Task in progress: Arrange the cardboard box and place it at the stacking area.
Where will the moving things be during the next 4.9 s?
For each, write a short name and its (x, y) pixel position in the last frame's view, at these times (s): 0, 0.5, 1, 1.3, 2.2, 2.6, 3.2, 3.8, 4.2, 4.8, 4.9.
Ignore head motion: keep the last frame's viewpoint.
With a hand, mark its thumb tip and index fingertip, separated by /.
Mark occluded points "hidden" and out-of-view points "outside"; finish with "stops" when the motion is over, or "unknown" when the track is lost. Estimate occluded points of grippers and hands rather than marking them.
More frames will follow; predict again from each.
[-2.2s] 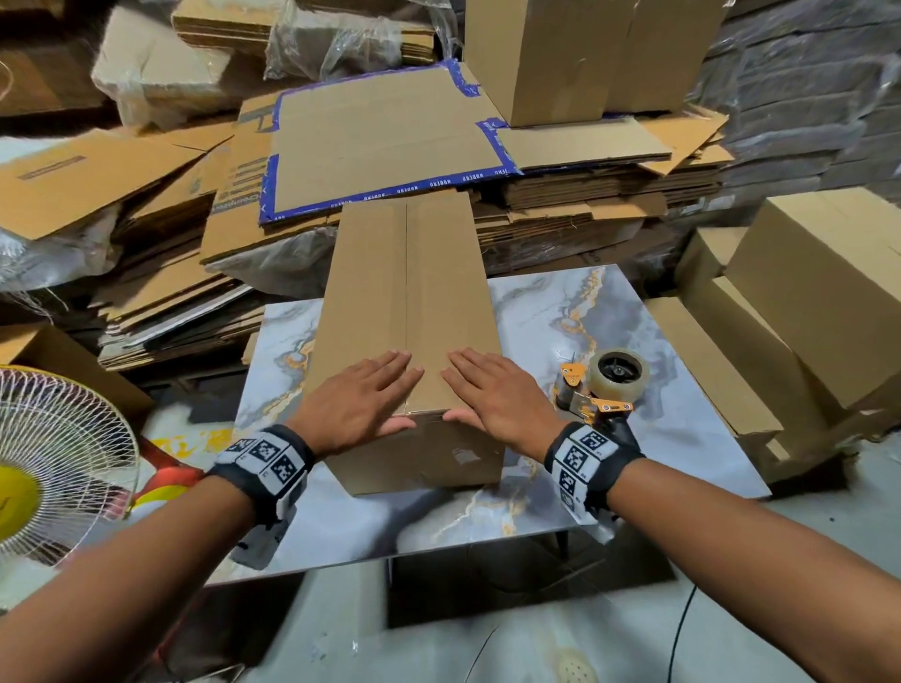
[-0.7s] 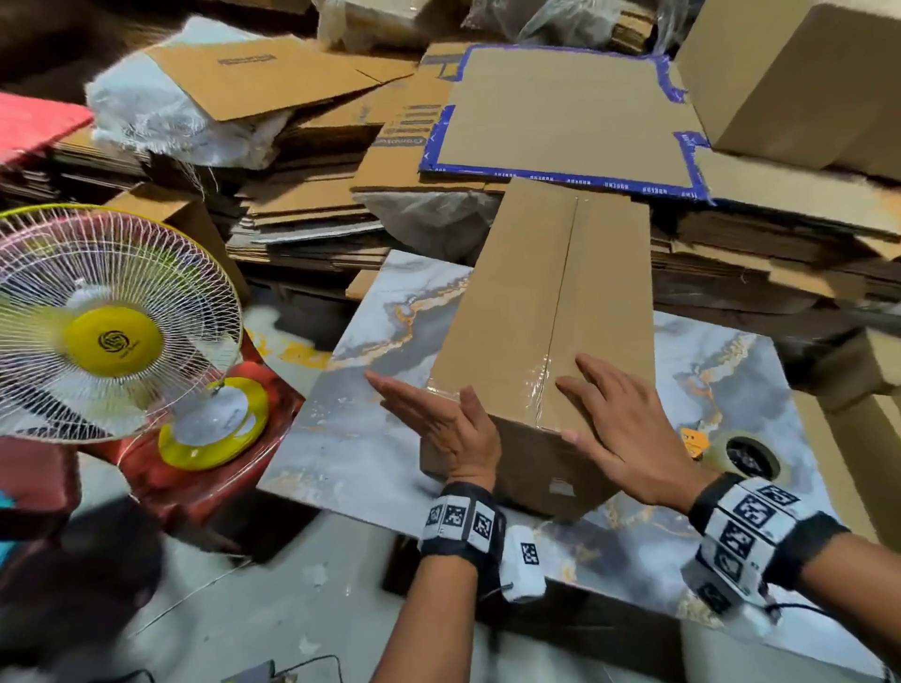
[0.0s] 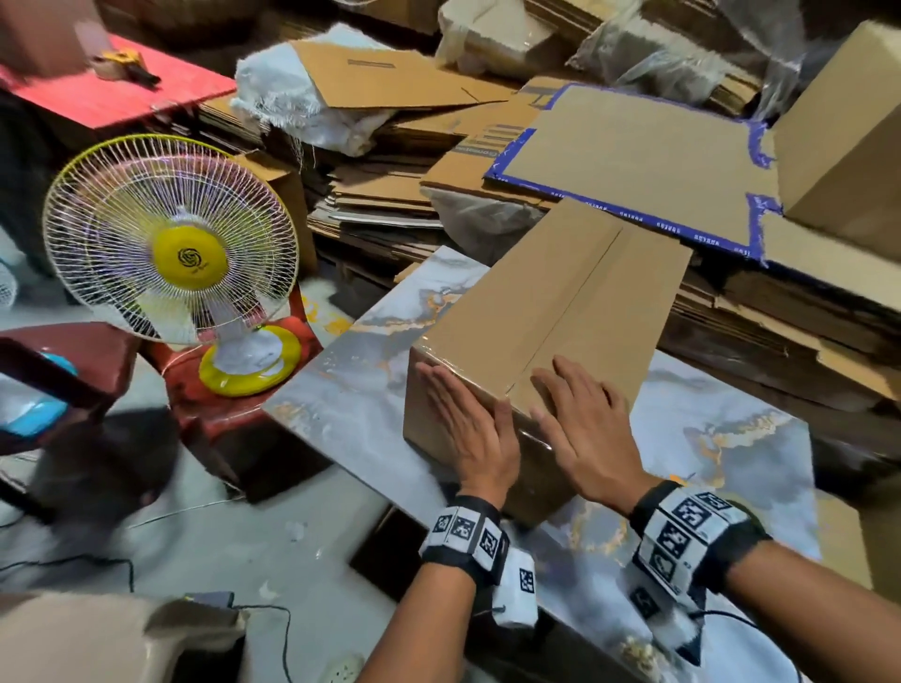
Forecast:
brown cardboard box: (549, 345) (560, 350) (565, 341) (562, 340) (549, 337) (546, 340) (536, 328) (536, 334) (542, 330) (553, 333) (554, 334)
left hand: (499, 389)/(434, 372) (430, 372)/(401, 342) (511, 355)/(495, 315) (503, 379)/(494, 337) (493, 399)/(512, 349) (486, 414)/(510, 350) (448, 370)/(465, 327) (421, 340)/(470, 328) (478, 393)/(497, 328) (487, 397)/(492, 334) (485, 396)/(492, 335)
right hand: (536, 405)/(535, 378) (515, 433)/(523, 379) (527, 423)/(530, 398) (546, 427)/(551, 409) (563, 453)/(558, 400) (562, 454)/(566, 395) (510, 410)/(552, 391) (502, 429)/(552, 393) (484, 389)/(531, 373) (504, 403)/(518, 366) (495, 402)/(505, 357)

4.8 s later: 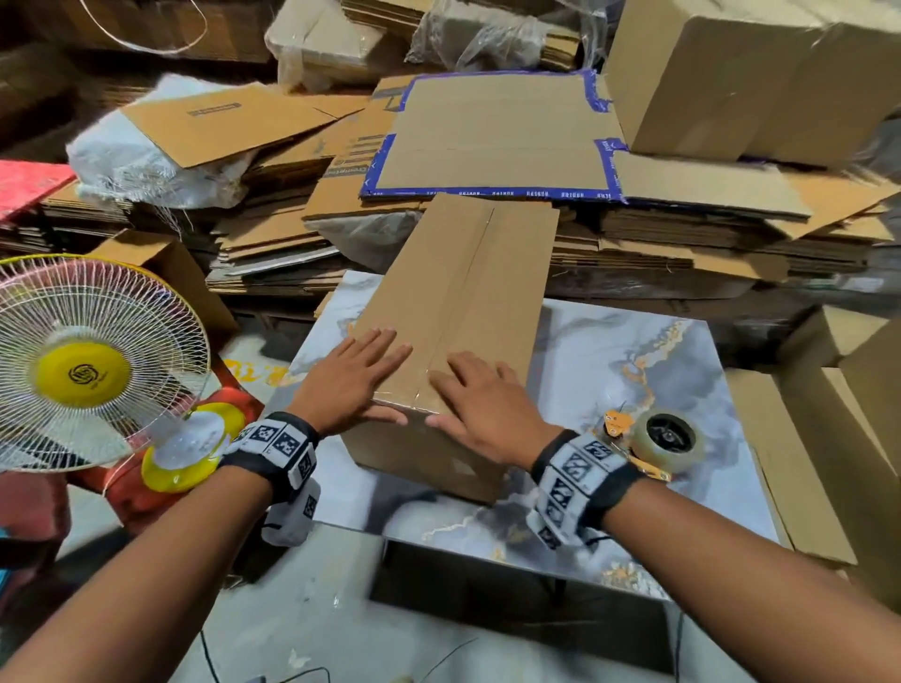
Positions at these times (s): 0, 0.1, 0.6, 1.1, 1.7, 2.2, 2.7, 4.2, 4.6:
brown cardboard box: (453, 335) (455, 334) (460, 340) (453, 347) (458, 349) (577, 276) outside (606, 36) (606, 36)
left hand: (413, 414)/(405, 351) (412, 413)/(405, 352) (389, 415)/(391, 343) (336, 403)/(386, 347) (390, 334)/(390, 368) (497, 252)/(484, 267) (622, 48)/(591, 49) (599, 20)/outside outside
right hand: (427, 415)/(434, 375) (423, 416)/(420, 370) (485, 430)/(467, 391) (538, 429)/(464, 384) (530, 379)/(515, 396) (701, 315)/(671, 331) (848, 143)/(827, 122) (662, 21)/outside outside

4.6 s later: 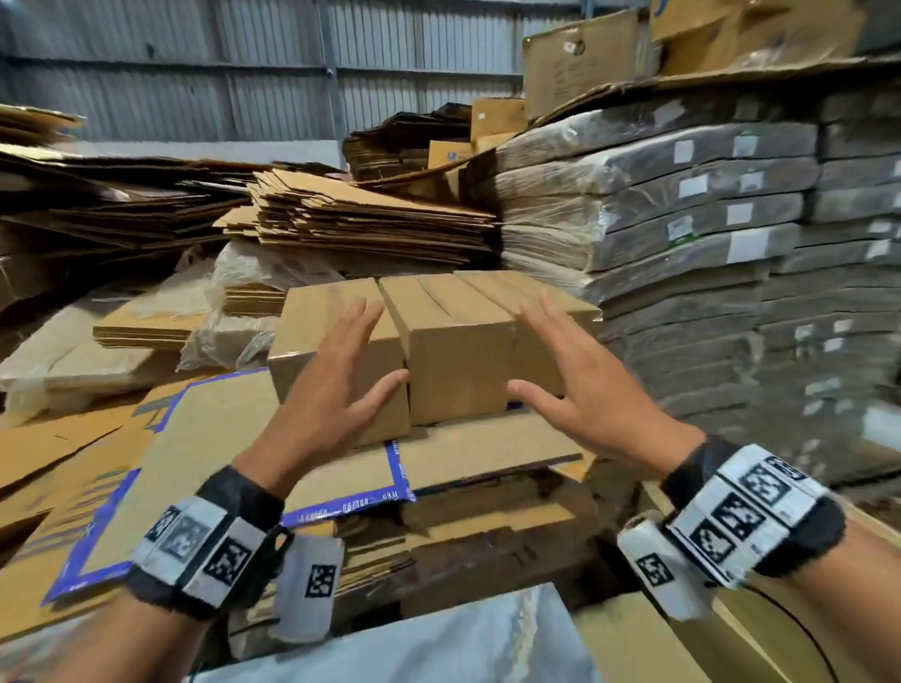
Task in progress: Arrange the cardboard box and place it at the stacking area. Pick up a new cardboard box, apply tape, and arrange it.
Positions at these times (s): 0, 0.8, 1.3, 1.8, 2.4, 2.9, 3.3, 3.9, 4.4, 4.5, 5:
left hand: (405, 373)/(382, 296) outside outside outside/(871, 670) outside outside outside outside outside outside outside
right hand: (506, 381)/(519, 297) outside outside outside outside outside outside outside outside outside outside

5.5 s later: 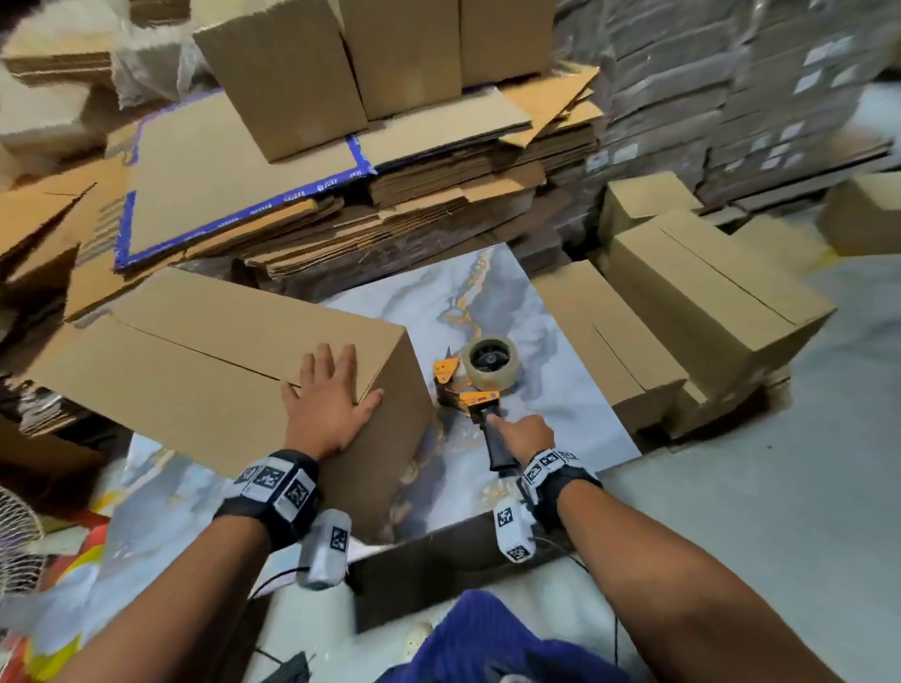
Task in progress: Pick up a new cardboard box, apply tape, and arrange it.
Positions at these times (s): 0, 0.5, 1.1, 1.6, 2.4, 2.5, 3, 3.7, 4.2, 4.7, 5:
brown cardboard box: (246, 387) (239, 410) (265, 411) (318, 403) (371, 401) stops
orange and black tape dispenser: (479, 383) (488, 393) (488, 229) (307, 208) (161, 301) (168, 299) (199, 299) (123, 318) (128, 340) (149, 350) (163, 356)
left hand: (379, 387)/(348, 342) (405, 369)/(359, 340) (422, 324)/(412, 331) (255, 335)/(266, 337) (93, 370)/(107, 358) (97, 367)/(111, 349) (134, 379)/(173, 366) (84, 397)/(80, 378) (81, 407)/(59, 406) (97, 417)/(105, 406) (109, 418)/(105, 421)
right hand: (486, 415)/(508, 441) (478, 439)/(486, 445) (485, 313)/(485, 310) (323, 302)/(326, 298) (169, 358)/(174, 361) (177, 356)/(183, 358) (224, 336)/(251, 337) (153, 350)/(165, 347) (144, 368)/(167, 361) (133, 384)/(183, 372) (155, 389)/(188, 379)

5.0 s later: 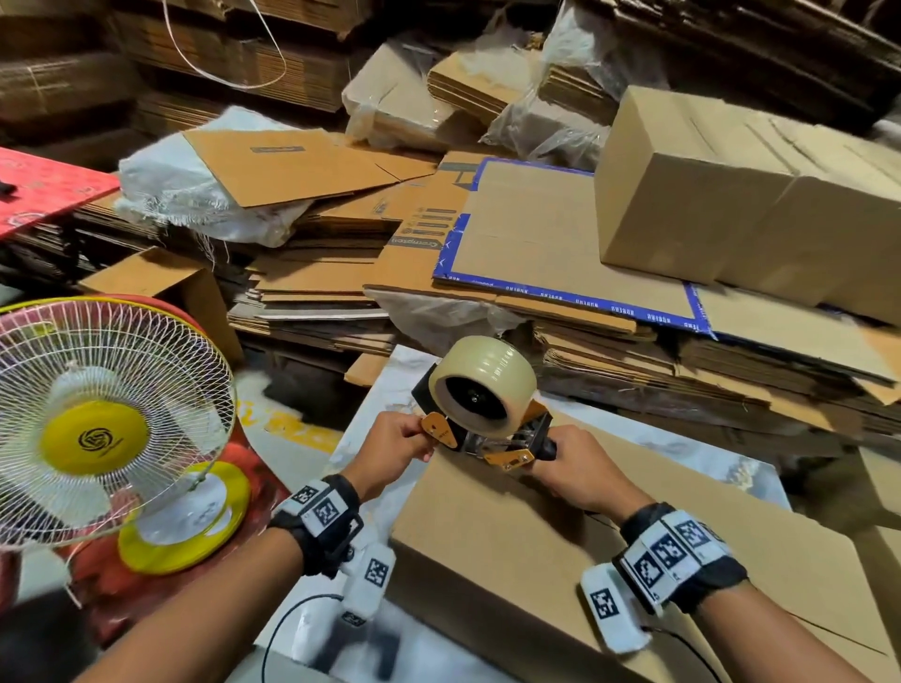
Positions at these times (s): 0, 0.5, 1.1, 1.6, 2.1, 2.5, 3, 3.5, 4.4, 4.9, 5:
brown cardboard box: (605, 563) (599, 562) (607, 570) (610, 585) (610, 571) (608, 571) (595, 564) (606, 568) (526, 511) (514, 497) (514, 496)
orange and black tape dispenser: (483, 406) (483, 407) (518, 433) (523, 436) (537, 444) (584, 469) (603, 477) (670, 516) (648, 461) (716, 514) (717, 513)
left hand: (425, 443)/(434, 453) (440, 461)/(458, 436) (445, 462)/(446, 422) (481, 488)/(468, 422) (510, 512)/(481, 460) (509, 511)/(488, 439) (569, 541)/(529, 467) (638, 586)/(578, 493) (539, 480)/(501, 413) (641, 547)/(594, 457) (668, 565)/(620, 475)
right hand: (507, 463)/(533, 470) (506, 463)/(531, 468) (543, 488)/(570, 494) (554, 493)/(585, 500) (576, 504)/(597, 508) (628, 531)/(659, 534) (657, 540)/(679, 546) (729, 583)/(753, 586) (705, 533)/(715, 537) (762, 582)/(780, 591) (764, 585)/(780, 592)

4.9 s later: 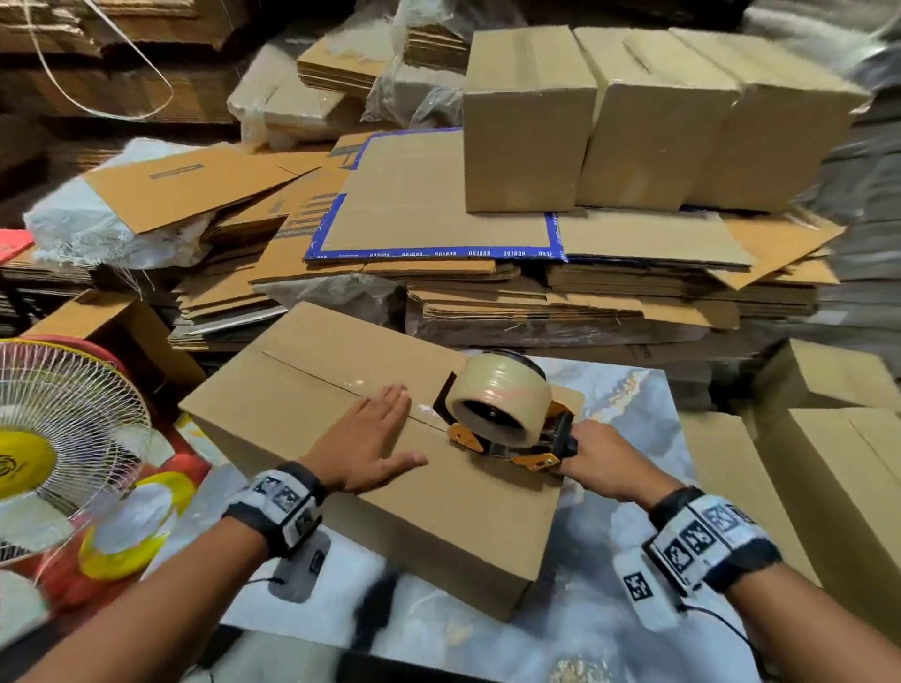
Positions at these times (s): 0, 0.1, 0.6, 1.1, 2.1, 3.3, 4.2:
brown cardboard box: (387, 444) (390, 443) (339, 412) (335, 414) (352, 420) (369, 417) (341, 399)
orange and black tape dispenser: (504, 414) (504, 413) (424, 376) (494, 392) (589, 434) (629, 493) (621, 488)
left hand: (425, 454)/(407, 389) (449, 465)/(429, 399) (404, 432)/(398, 382) (415, 437)/(399, 383) (485, 462)/(463, 401) (502, 456)/(465, 404) (481, 450)/(485, 402)
right hand: (542, 464)/(559, 468) (543, 466)/(558, 469) (474, 427)/(488, 432) (548, 446)/(567, 445) (627, 484)/(657, 496) (595, 539)/(601, 546) (529, 418)/(499, 405)

